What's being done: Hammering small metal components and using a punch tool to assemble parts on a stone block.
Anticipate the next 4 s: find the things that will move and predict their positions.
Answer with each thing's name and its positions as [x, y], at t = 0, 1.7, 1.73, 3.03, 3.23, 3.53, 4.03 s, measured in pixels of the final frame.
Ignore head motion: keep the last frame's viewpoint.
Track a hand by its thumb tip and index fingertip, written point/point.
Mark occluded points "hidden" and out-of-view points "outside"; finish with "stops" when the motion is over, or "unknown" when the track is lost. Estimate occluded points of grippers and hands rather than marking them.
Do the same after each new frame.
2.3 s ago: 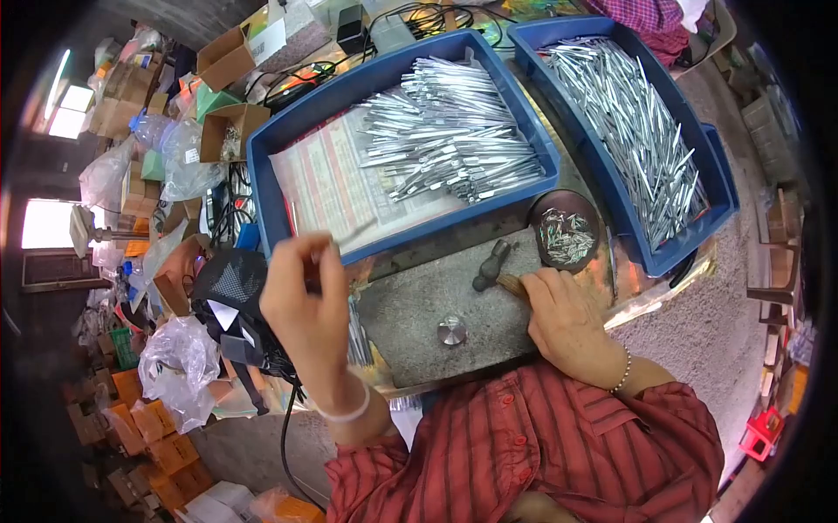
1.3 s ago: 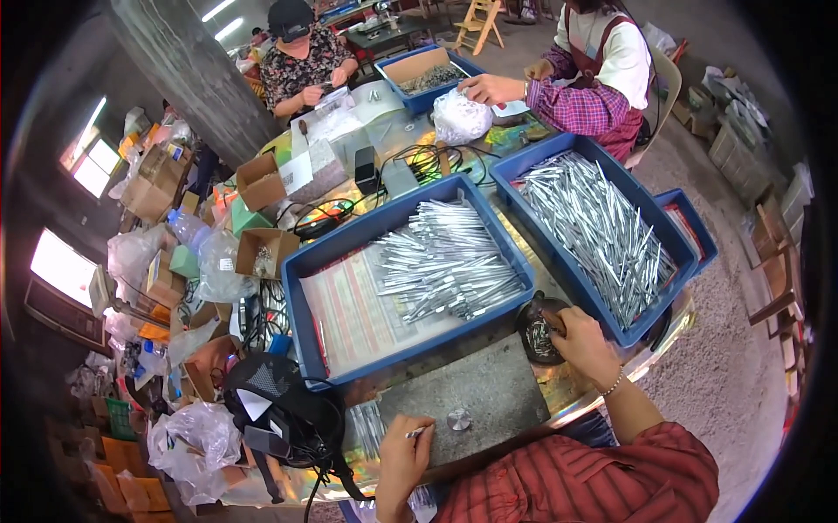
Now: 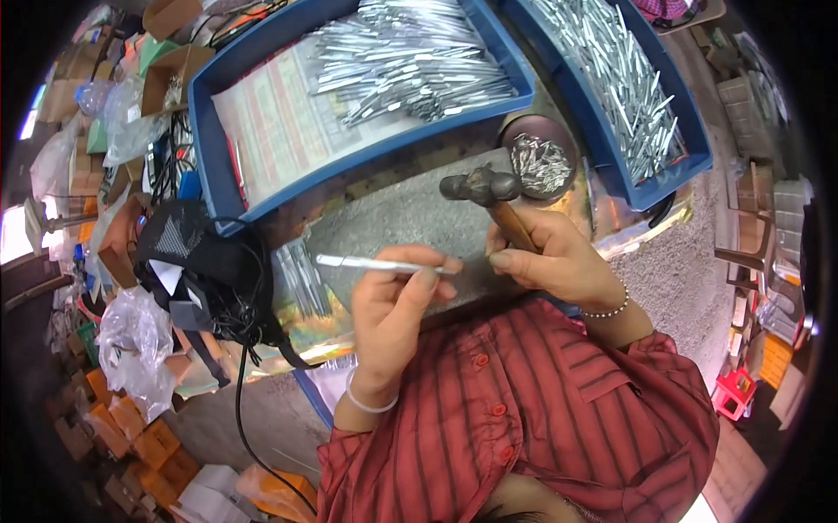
ball-peen hammer with wooden handle: [498, 207] [461, 235] [461, 235] [472, 225] [462, 221] [459, 225] [362, 291]
slim silver metal handle: [382, 265] [379, 277] [379, 279] [341, 286] [341, 275] [301, 290] [272, 336]
left hand: [427, 271]/[432, 256] [414, 281]/[410, 267] [417, 281]/[413, 268] [373, 285]/[376, 277] [371, 273]/[372, 263] [324, 286]/[326, 275] [287, 330]/[286, 319]
right hand: [497, 259]/[494, 248] [456, 282]/[460, 265] [456, 281]/[460, 264] [477, 262]/[458, 247] [467, 258]/[459, 242] [461, 267]/[456, 250] [419, 283]/[401, 268]

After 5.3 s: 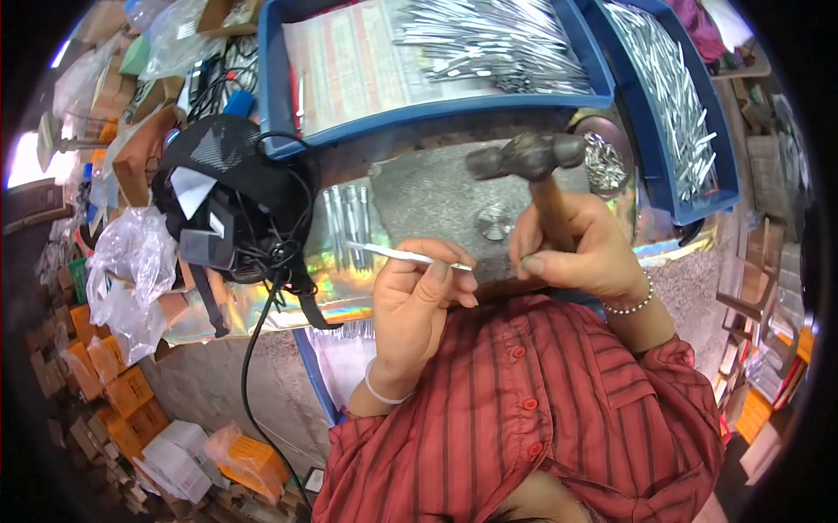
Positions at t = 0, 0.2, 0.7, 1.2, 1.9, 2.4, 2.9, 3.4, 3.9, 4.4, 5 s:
ball-peen hammer with wooden handle: [541, 186] [531, 219] [539, 198] [526, 198] [566, 202] [560, 204] [557, 206] [560, 208] [517, 272] [608, 263] [584, 271]
slim silver metal handle: [409, 256] [448, 245] [455, 248] [442, 253] [431, 235] [434, 242] [438, 242] [488, 268] [497, 253] [506, 237] [503, 236]
left hand: [439, 264]/[446, 255] [463, 257]/[474, 250] [478, 264]/[483, 250] [475, 258]/[475, 251] [473, 236]/[471, 229] [472, 237]/[474, 229] [472, 235]/[477, 230] [478, 250]/[497, 232] [494, 261]/[504, 243] [497, 238]/[503, 234] [485, 241]/[502, 233]
right hand: [532, 265]/[526, 250] [529, 279]/[523, 267] [528, 280]/[527, 251] [514, 272]/[513, 242] [550, 243]/[548, 230] [547, 245]/[546, 231] [547, 246]/[547, 232] [545, 252]/[543, 232] [525, 285]/[522, 258] [614, 310]/[613, 245] [608, 310]/[607, 251]

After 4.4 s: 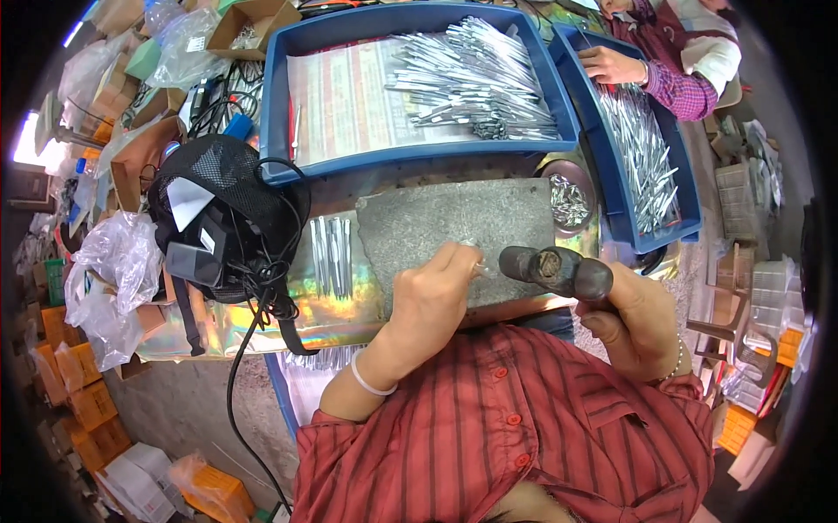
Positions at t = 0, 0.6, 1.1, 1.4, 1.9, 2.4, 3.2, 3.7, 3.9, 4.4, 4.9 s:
ball-peen hammer with wooden handle: [566, 276] [545, 284] [775, 366] [615, 258] [522, 217] stops
slim silver metal handle: [477, 267] [474, 266] [480, 265] [455, 255] [401, 239] [442, 261] [501, 281] [511, 283] [515, 288] stops
left hand: [469, 268]/[474, 263] [457, 271]/[473, 263] [462, 270]/[475, 265] [466, 261]/[467, 256] [421, 246]/[436, 246] [456, 270]/[458, 261] [497, 302]/[500, 281] [499, 308]/[500, 291] [502, 311]/[501, 297] [504, 317]/[507, 303] [504, 317]/[501, 309]
right hand: [576, 322]/[571, 263] [571, 323]/[565, 268] [703, 384]/[708, 408] [606, 304]/[603, 257] [553, 255]/[552, 220] [595, 238]/[600, 217] [522, 294]/[522, 279] [516, 297]/[520, 278] [517, 300]/[523, 282] [518, 304]/[524, 286] [514, 304]/[522, 291]

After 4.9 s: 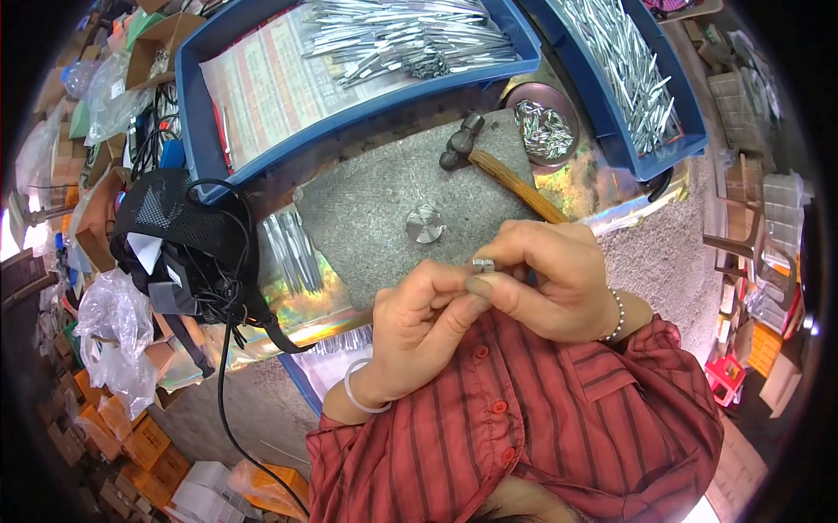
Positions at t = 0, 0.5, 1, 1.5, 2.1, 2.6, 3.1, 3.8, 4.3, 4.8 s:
slim silver metal handle: [475, 265] [474, 260] [498, 264] [521, 250] [433, 245] [478, 259] [458, 292] [453, 275] [456, 283] [456, 286]
thin steel punch tool: [488, 265] [487, 268] [507, 267] [526, 255] [568, 205] [591, 175] stops
left hand: [474, 294]/[470, 285] [487, 245]/[478, 242] [516, 248]/[498, 244] [544, 238]/[526, 233] [431, 244]/[412, 234] [450, 276]/[437, 271] [460, 306]/[459, 289] [457, 288]/[458, 275] [474, 308]/[450, 281] [460, 298]/[455, 286]
right hand: [478, 283]/[487, 264] [471, 194]/[480, 205] [503, 190]/[510, 203] [539, 181]/[532, 188] [592, 155]/[596, 145] [502, 249]/[488, 238] [449, 271]/[448, 257] [441, 256]/[448, 252] [456, 248]/[449, 248] [451, 256]/[452, 251]

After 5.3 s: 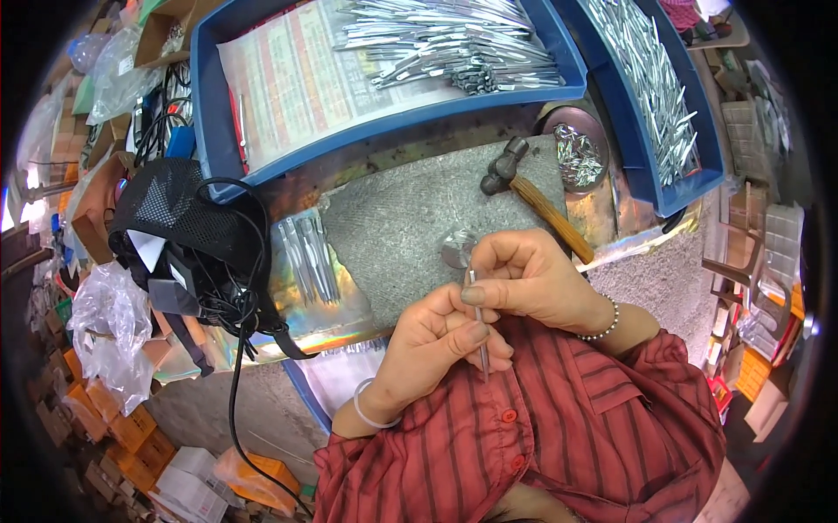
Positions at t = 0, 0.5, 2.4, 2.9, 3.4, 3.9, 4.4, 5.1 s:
ball-peen hammer with wooden handle: [529, 192] [529, 192] [526, 180] [595, 141] [593, 123] [611, 131] [603, 168] [548, 221]
slim silver metal handle: [479, 322] [457, 295] hidden hidden hidden hidden hidden hidden
slim silver metal handle: hidden hidden hidden [429, 270] [459, 258] [410, 279] [389, 276] [438, 265]
left hand: [478, 327]/[486, 312] [419, 319]/[430, 302] [338, 28]/[324, 23] [411, 306]/[410, 298] [457, 270]/[443, 263] [430, 270]/[428, 260] [425, 282]/[426, 265] [453, 277]/[465, 262]
right hand: [472, 295]/[479, 287] [472, 289]/[477, 279] [553, 224]/[549, 188] [592, 157]/[597, 139] [588, 141]/[595, 140] [597, 152]/[598, 149] [578, 207]/[581, 195] [511, 284]/[508, 265]

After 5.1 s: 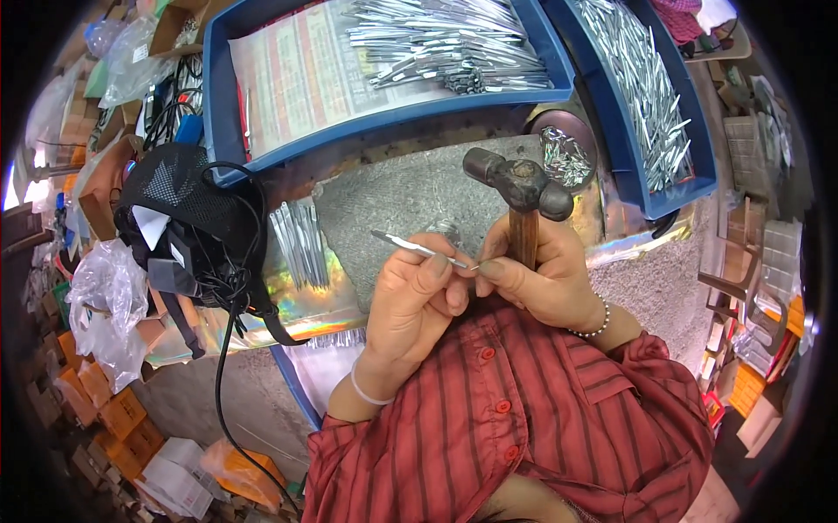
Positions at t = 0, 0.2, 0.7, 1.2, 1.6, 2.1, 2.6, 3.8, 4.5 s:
ball-peen hammer with wooden handle: [522, 209] [520, 209] [482, 243] [507, 212] [508, 218] [506, 219] [507, 226] [592, 310] [610, 260]
slim silver metal handle: [419, 250] [419, 250] [415, 257] [365, 248] [383, 253] [381, 256] [451, 279] hidden hidden
left hand: [433, 261]/[446, 249] [432, 259]/[445, 247] [429, 257]/[441, 246] [404, 255]/[403, 244] [422, 253]/[421, 244] [420, 252]/[420, 246] [424, 264]/[447, 244] [452, 254]/[451, 250] [438, 261]/[437, 253]
right hand: [486, 268]/[486, 252] [483, 263]/[485, 250] [469, 278]/[478, 241] [512, 242]/[503, 203] [504, 251]/[503, 224] [503, 252]/[498, 225] [491, 271]/[486, 239] [593, 345]/[584, 302] [606, 312]/[613, 246]

